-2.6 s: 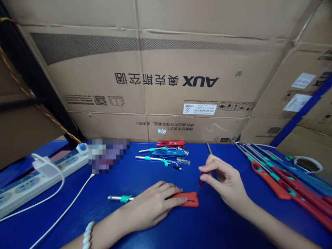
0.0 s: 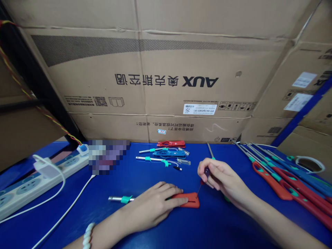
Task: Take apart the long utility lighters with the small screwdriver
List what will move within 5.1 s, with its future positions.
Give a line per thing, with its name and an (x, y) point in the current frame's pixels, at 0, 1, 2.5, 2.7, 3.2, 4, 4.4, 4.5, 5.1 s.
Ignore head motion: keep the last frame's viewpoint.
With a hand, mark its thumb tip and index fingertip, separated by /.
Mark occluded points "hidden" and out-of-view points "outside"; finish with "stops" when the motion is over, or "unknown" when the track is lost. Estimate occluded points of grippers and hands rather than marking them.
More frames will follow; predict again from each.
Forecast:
right hand: (207, 162)/(201, 174) (206, 174)/(207, 174) (205, 165)/(200, 178) (208, 169)/(204, 171) (208, 169)/(203, 172) (205, 171)/(202, 174) (207, 168)/(208, 170) (206, 171)/(209, 171) (207, 171)/(206, 168)

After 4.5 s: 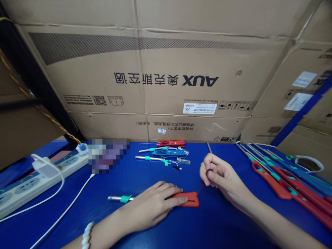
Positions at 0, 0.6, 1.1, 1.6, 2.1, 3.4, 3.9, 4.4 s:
small purple-handled screwdriver: (206, 178) (205, 176) (203, 178) (203, 174) (202, 164) stops
right hand: (206, 170)/(208, 170) (207, 171)/(206, 167) (206, 165)/(199, 170) (203, 161)/(197, 168) (198, 165)/(198, 168) (195, 189)/(195, 195) (195, 187)/(196, 196) (197, 173)/(198, 179)

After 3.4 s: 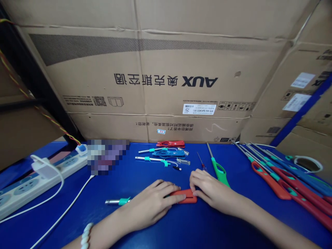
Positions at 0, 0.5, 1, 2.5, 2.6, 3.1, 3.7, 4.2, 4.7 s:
orange utility lighter body: (180, 197) (180, 197) (180, 197) (176, 191) stops
left hand: (171, 203)/(189, 197) (170, 204)/(189, 197) (170, 203)/(188, 199) (168, 194)/(165, 197) (167, 195)/(165, 199) (171, 194)/(166, 197) (168, 194)/(164, 198) (169, 193)/(164, 199) (166, 195)/(164, 199)
right hand: (194, 190)/(195, 195) (195, 188)/(195, 196) (197, 173)/(198, 179) (186, 197)/(184, 190) (186, 196)/(184, 189) (186, 196)/(185, 190) stops

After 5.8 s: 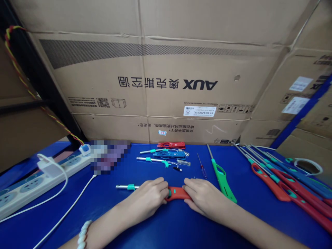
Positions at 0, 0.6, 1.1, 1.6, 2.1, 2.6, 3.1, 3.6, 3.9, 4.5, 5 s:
orange lighter cover half: hidden hidden hidden hidden hidden hidden hidden hidden (177, 193) (176, 193) (170, 186)
left hand: (164, 197)/(164, 201) (164, 197)/(164, 202) (164, 197)/(164, 201) (165, 198)/(164, 202) (165, 200)/(164, 205) (164, 199)/(164, 204) (164, 203)/(164, 202) (163, 205)/(165, 199) (163, 207)/(165, 197) (167, 195)/(166, 198) (161, 174)/(160, 180)
right hand: (187, 198)/(186, 195) (187, 199)/(186, 194) (187, 198)/(186, 195) (186, 198)/(185, 194) (187, 199)/(185, 193) (186, 199)/(185, 192) (187, 200)/(185, 195) (186, 202)/(185, 194) (185, 203)/(184, 193) (186, 208)/(185, 194) (185, 204)/(181, 184)

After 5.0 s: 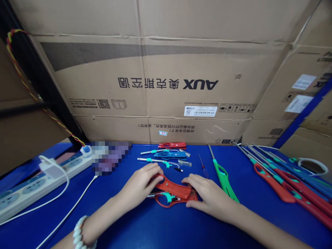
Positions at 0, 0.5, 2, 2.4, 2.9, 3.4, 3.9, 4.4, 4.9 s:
orange lighter cover half: (172, 187) (164, 176) (177, 184) (177, 190) (176, 182) (175, 175) stops
teal plastic lighter trigger: (168, 197) (167, 197) (168, 197) (168, 204) (169, 204) (168, 194) (169, 195) (169, 195) (164, 193)
clear lighter fuel tank: hidden (184, 193) (185, 193) (182, 200) (183, 197) (182, 190) stops
metal lighter nozzle tube with wires: hidden (141, 197) (116, 199) (110, 203) (117, 198) (123, 193) (123, 194) (121, 195) (117, 196)
left hand: (162, 175)/(161, 181) (155, 168)/(156, 170) (164, 187)/(172, 187) (168, 195)/(170, 190) (168, 202)/(170, 193) (167, 188)/(166, 193) (169, 192)/(170, 193) (168, 191)/(168, 195) (156, 185)/(165, 192)
right hand: (187, 205)/(182, 185) (201, 173)/(198, 174) (190, 178)/(190, 182) (187, 197)/(189, 190) (185, 200)/(185, 187) (184, 193)/(184, 183) (184, 192)/(185, 187) (184, 190)/(186, 189) (184, 189)/(186, 188)

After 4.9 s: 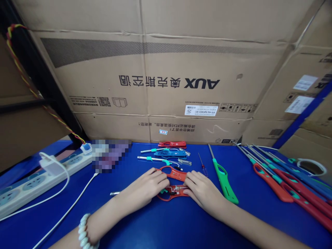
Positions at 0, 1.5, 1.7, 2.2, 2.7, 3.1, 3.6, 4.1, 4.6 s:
teal plastic lighter trigger: (164, 191) (172, 212) stops
clear lighter fuel tank: (181, 187) (181, 186) (181, 186) (181, 186) (181, 186) (181, 186) (180, 186) (180, 187) (193, 167)
metal lighter nozzle tube with wires: (117, 194) (126, 190) (126, 190) (127, 191) (128, 188) (126, 191) (125, 192) (107, 207) (161, 196)
left hand: (156, 183)/(164, 190) (167, 182)/(166, 188) (171, 190)/(172, 188) (169, 198)/(174, 189) (171, 193)/(171, 191) (163, 187)/(164, 192) (165, 182)/(165, 190) (169, 187)/(167, 195) (168, 184)/(164, 195)
right hand: (184, 187)/(186, 187) (183, 187)/(186, 186) (183, 186)/(186, 186) (184, 186)/(185, 188) (184, 186)/(186, 189) (184, 187)/(185, 190) (184, 188)/(185, 190) (186, 190)/(182, 186) (198, 170)/(195, 170)

